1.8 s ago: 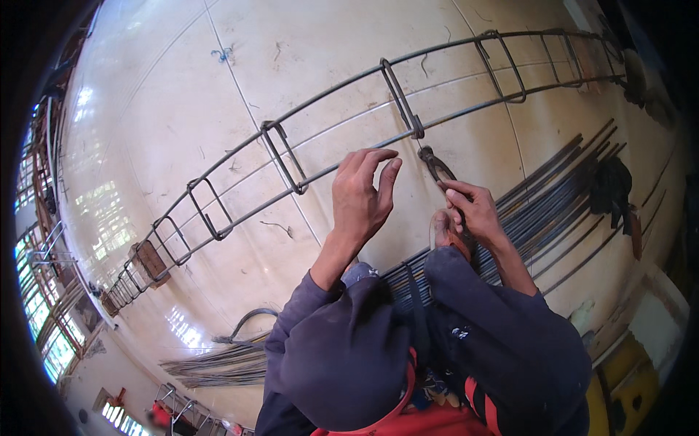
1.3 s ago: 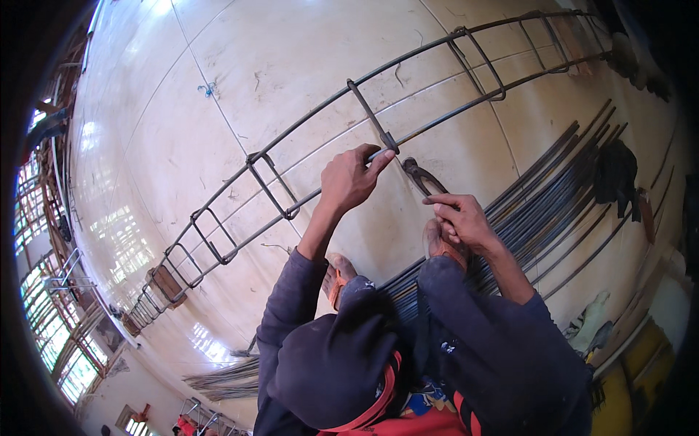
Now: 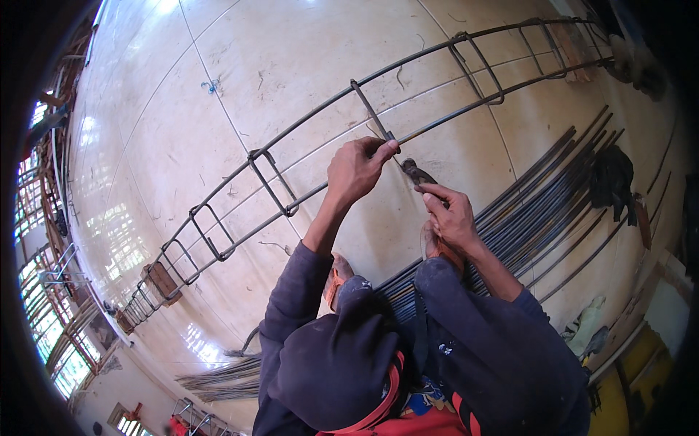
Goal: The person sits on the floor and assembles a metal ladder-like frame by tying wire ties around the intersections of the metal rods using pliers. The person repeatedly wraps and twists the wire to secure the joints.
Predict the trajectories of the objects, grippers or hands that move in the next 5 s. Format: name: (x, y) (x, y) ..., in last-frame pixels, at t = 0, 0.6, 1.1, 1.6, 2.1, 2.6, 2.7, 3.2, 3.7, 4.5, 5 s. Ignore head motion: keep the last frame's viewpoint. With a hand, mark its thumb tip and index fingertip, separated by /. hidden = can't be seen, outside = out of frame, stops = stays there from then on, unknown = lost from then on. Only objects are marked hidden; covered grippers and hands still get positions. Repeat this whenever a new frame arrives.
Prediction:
dark steel pincer pliers: (429, 190) (435, 204) stops
thin tie wire strands: (400, 167) (411, 158) (381, 114) (414, 85) (403, 125) (412, 106) (423, 120) (421, 198) (418, 201) (399, 194) (400, 171)
left hand: (396, 143)/(385, 152) (396, 142)/(385, 151) (395, 145)/(381, 150) (399, 146)/(383, 148) (399, 146)/(383, 151) (398, 145)/(380, 149) (399, 146)/(382, 149) (400, 150)/(386, 147) (398, 152)/(389, 140) (396, 167)/(401, 147) (389, 163)/(395, 150)
right hand: (427, 197)/(417, 192) (436, 167)/(434, 161) (398, 106)/(399, 105) (418, 139)/(398, 120) (418, 145)/(403, 128) (409, 158)/(397, 132) (409, 156)/(398, 134) (407, 169)/(408, 155) (421, 183)/(411, 161) (410, 153)/(407, 146) (409, 158)/(411, 156)

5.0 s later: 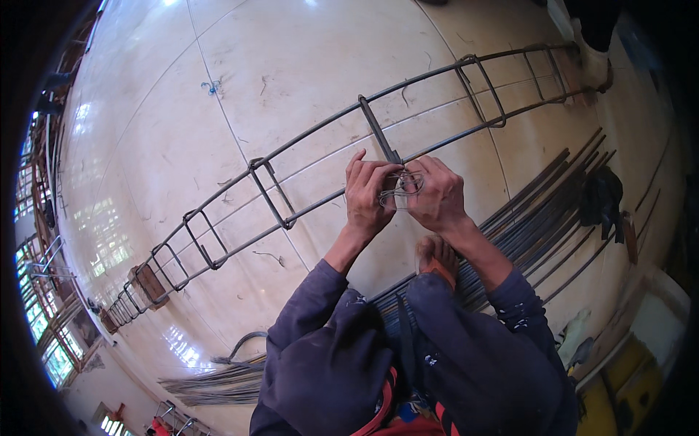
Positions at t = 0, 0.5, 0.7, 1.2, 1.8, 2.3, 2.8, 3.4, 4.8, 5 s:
dark steel pincer pliers: (445, 230) (445, 230) (445, 230) (439, 222) (435, 218) (436, 212) (439, 212) (429, 212) (414, 231) (419, 226)
thin tie wire strands: (402, 189) (438, 184) (434, 181) (419, 178) (409, 208) (403, 209) (411, 201) (419, 215) (442, 222) (445, 226)
left hand: (391, 179)/(399, 167) (402, 186)/(414, 169) (390, 195)/(391, 176) (390, 181)/(415, 181) (404, 173)/(421, 179) (412, 173)/(416, 185) (411, 180)/(412, 171) (412, 183)/(411, 176) (439, 204)/(438, 195) (440, 196)/(438, 195)
right hand: (411, 176)/(413, 175) (397, 186)/(404, 181) (400, 172)/(406, 175) (418, 171)/(404, 174) (455, 232)/(463, 213) (452, 233)/(458, 223) (470, 242)/(468, 229) (464, 245)/(464, 226) (431, 248)/(424, 254) (427, 248)/(436, 239)

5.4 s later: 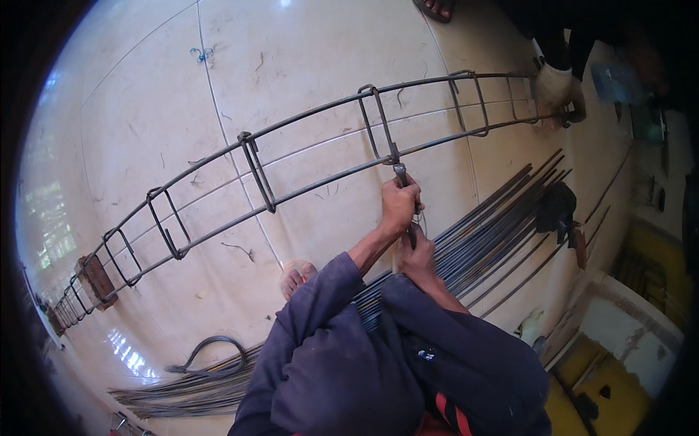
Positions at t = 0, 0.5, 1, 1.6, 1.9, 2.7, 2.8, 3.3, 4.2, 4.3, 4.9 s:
dark steel pincer pliers: (408, 207) (425, 203) (430, 207) (434, 215) (439, 212) (440, 213) (442, 212) (443, 215) (431, 213) stops
thin tie wire strands: (423, 220) (436, 198) (422, 215) (439, 215) hidden hidden hidden hidden (411, 223) (412, 220) (443, 197)
left hand: (415, 190)/(415, 192) (377, 160)/(388, 154) (399, 179)/(416, 176) (435, 171)/(430, 186) (434, 170)/(436, 182) (438, 176)/(438, 188) (438, 176)/(438, 189) (434, 175)/(437, 184) (420, 175)/(430, 188) (413, 169)/(429, 184) (421, 158)/(432, 174)
right hand: (403, 234)/(406, 225) (433, 230)/(431, 231) (450, 225)/(441, 254) (451, 228)/(436, 252) (452, 233)/(448, 225) (464, 218)/(442, 240) (464, 219)/(442, 239) (454, 234)/(448, 224) (430, 239)/(423, 238) (436, 239)/(424, 239) (430, 243)/(441, 234)

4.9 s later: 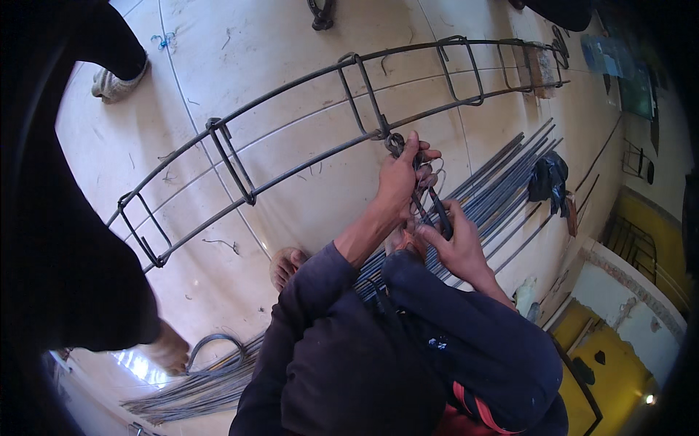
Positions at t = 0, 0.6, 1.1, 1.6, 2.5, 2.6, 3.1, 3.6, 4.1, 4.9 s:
dark steel pincer pliers: (423, 191) (423, 189) (423, 185) (419, 188) (426, 212) (426, 213) (463, 229) hidden hidden hidden
thin tie wire strands: (437, 172) (436, 176) (438, 166) (398, 184) (403, 202) (403, 203) (372, 204) (402, 202) (464, 164) (511, 121)
left hand: (412, 131)/(424, 147) (421, 150)/(413, 152) (416, 139)/(419, 150) (384, 143)/(410, 152) (402, 173)/(410, 175) (400, 176)/(407, 177) (373, 195)/(376, 189) (399, 176)/(401, 163) (468, 152)/(460, 144) (514, 89)/(504, 86)
right hand: (426, 223)/(437, 212) (445, 200)/(426, 226) (440, 223)/(450, 200) (450, 200)/(424, 221) (454, 240)/(425, 236) (459, 244)/(429, 238) (458, 264)/(457, 247) (492, 191)/(489, 188) (465, 179)/(464, 176) (514, 131)/(511, 123)

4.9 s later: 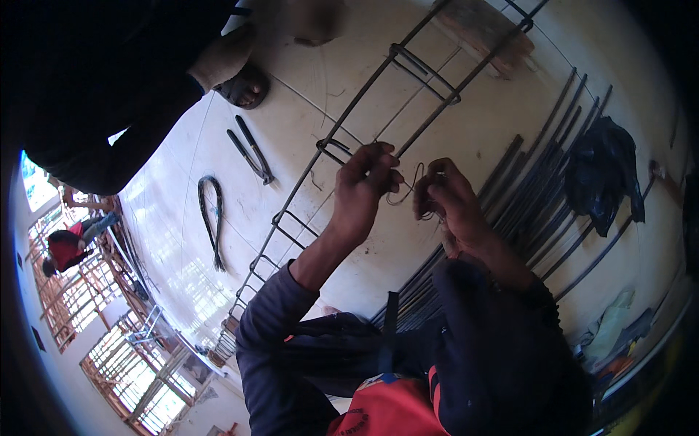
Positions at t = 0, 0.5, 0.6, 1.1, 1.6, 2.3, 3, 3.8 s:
thin tie wire strands: (408, 190) (392, 240) (399, 241) (435, 200) (428, 186) (430, 201) (410, 226) (413, 202)
left hand: (383, 157)/(387, 149) (372, 205)/(377, 202) (372, 213)/(376, 210) (369, 217)/(361, 204) (389, 176)/(383, 182) (388, 176)/(384, 180) (399, 217)/(408, 213) (397, 214)/(397, 207)
right hand: (428, 192)/(428, 179) (423, 216)/(409, 224) (419, 225)/(404, 235) (457, 206)/(447, 207) (440, 206)/(437, 200) (437, 228)/(440, 217) (421, 244)/(421, 238) (433, 218)/(432, 210)

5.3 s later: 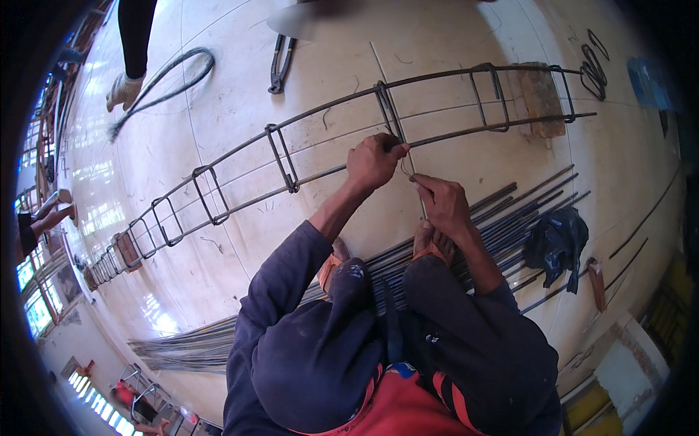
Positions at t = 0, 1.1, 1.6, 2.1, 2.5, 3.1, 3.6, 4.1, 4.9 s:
thin tie wire strands: (406, 170) (403, 130) (435, 105) hidden hidden hidden (420, 172) (412, 200) (403, 193)
left hand: (408, 147)/(397, 151) (406, 149)/(395, 153) (408, 155)/(398, 148) (418, 148)/(408, 142) (426, 139)/(412, 135) (417, 149)/(409, 143) (410, 155)/(405, 137) (408, 165)/(412, 145) (401, 159)/(402, 154)
right hand: (417, 185)/(414, 178) (409, 129)/(412, 121) (429, 148)/(413, 128) (423, 148)/(423, 135) (415, 149)/(415, 139) (426, 157)/(423, 141) (419, 168)/(417, 157) (414, 180)/(409, 167) (416, 156)/(415, 153)

